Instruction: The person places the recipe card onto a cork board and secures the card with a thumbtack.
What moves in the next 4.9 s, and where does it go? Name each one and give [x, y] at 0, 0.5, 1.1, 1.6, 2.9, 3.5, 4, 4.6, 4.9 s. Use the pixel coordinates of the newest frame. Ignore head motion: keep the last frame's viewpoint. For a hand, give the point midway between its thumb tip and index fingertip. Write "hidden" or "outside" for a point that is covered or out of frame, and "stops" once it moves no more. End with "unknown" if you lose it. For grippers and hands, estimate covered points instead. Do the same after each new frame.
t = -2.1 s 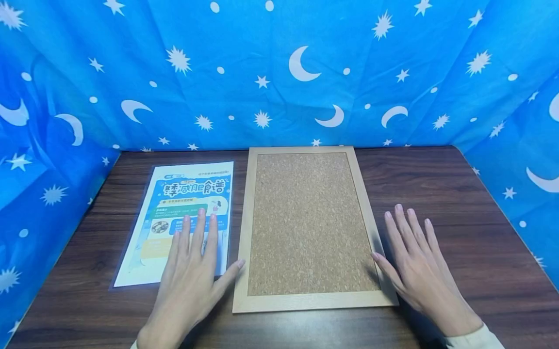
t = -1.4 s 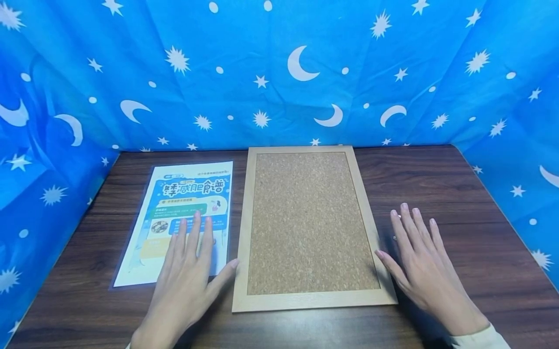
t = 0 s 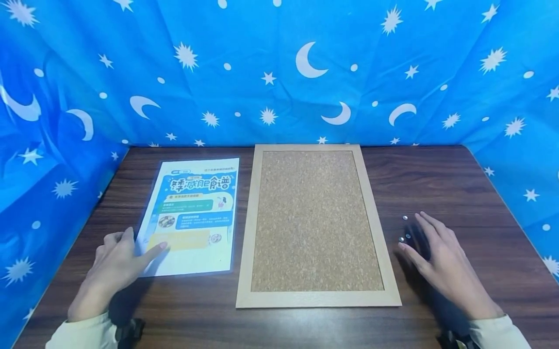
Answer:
laminated recipe card: [189, 213] [189, 213] [188, 214] [187, 213] [204, 190] [254, 199] [283, 205] [303, 207] [308, 208]
left hand: [136, 232] [140, 246] [136, 247] [117, 233] [138, 217] [188, 217] [219, 218] [244, 223] [251, 226]
right hand: [392, 227] [394, 229] [395, 230] [402, 225] [410, 220] stops

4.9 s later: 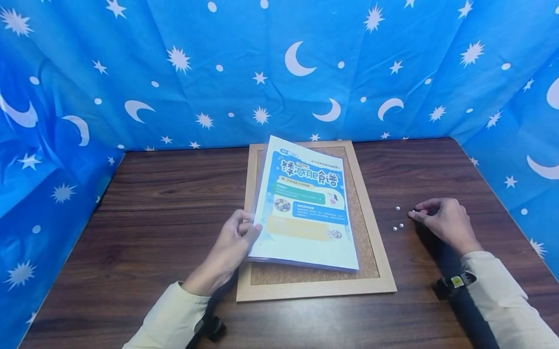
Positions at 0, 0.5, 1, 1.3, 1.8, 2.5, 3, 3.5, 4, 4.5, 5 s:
silver thumbtack: [413, 211] [412, 211] [412, 209] [412, 206] [405, 190] [370, 190] [343, 194] [317, 198] [294, 199] [277, 190] [267, 179]
left hand: [248, 222] [255, 227] [258, 231] [258, 236] [255, 240] [256, 241] [254, 238] [257, 237] [264, 241] [270, 243] [269, 243]
right hand: [398, 211] [398, 212] [400, 211] [402, 208] [391, 193] [358, 193] [332, 197] [306, 202] [285, 201] [265, 191] [257, 178]

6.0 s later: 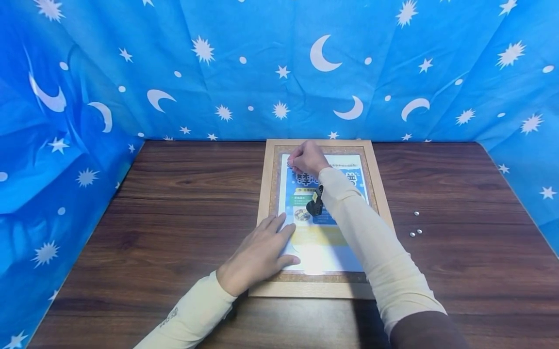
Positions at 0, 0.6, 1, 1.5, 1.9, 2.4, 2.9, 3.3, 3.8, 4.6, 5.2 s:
right hand: [277, 162] [277, 163] [278, 163] [281, 164] [280, 165] [280, 165] [277, 165] [285, 170] [314, 184] [384, 197] [401, 207]

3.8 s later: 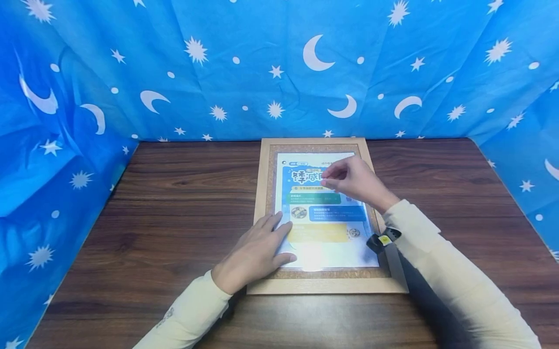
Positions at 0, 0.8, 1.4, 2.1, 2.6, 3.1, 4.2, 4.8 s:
silver thumbtack: [411, 209] [411, 209] [411, 209] [410, 208] [409, 205] [404, 199] [380, 194] [369, 187]
right hand: [310, 181] [379, 193] [396, 203] [396, 207] [394, 204] [390, 198] [369, 191] [357, 188]

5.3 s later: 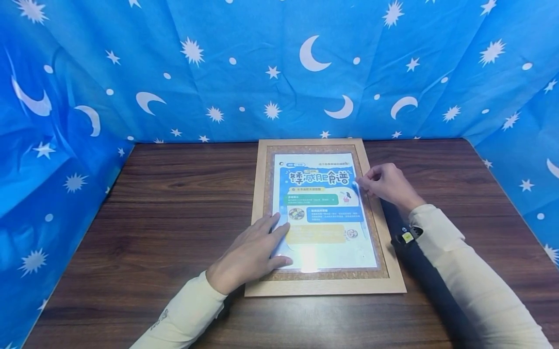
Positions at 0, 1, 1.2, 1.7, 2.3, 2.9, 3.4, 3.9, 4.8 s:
silver thumbtack: [357, 179] [349, 170] [346, 167] [344, 163] stops
right hand: [347, 183] [336, 169] [334, 168] [333, 162] stops

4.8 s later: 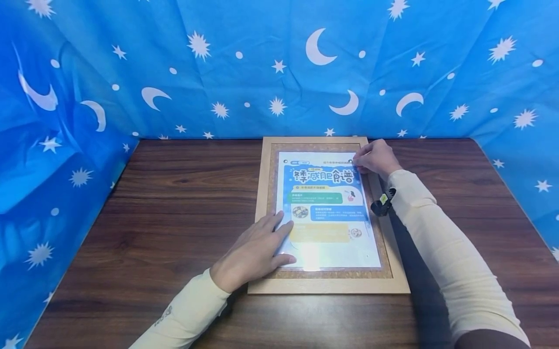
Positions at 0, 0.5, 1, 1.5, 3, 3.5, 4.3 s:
silver thumbtack: hidden [417, 224] [417, 224] [417, 224] [397, 209] [358, 202] [318, 218]
right hand: [341, 160] [355, 166] [376, 185] [393, 208] [383, 209] [346, 203] [308, 220]

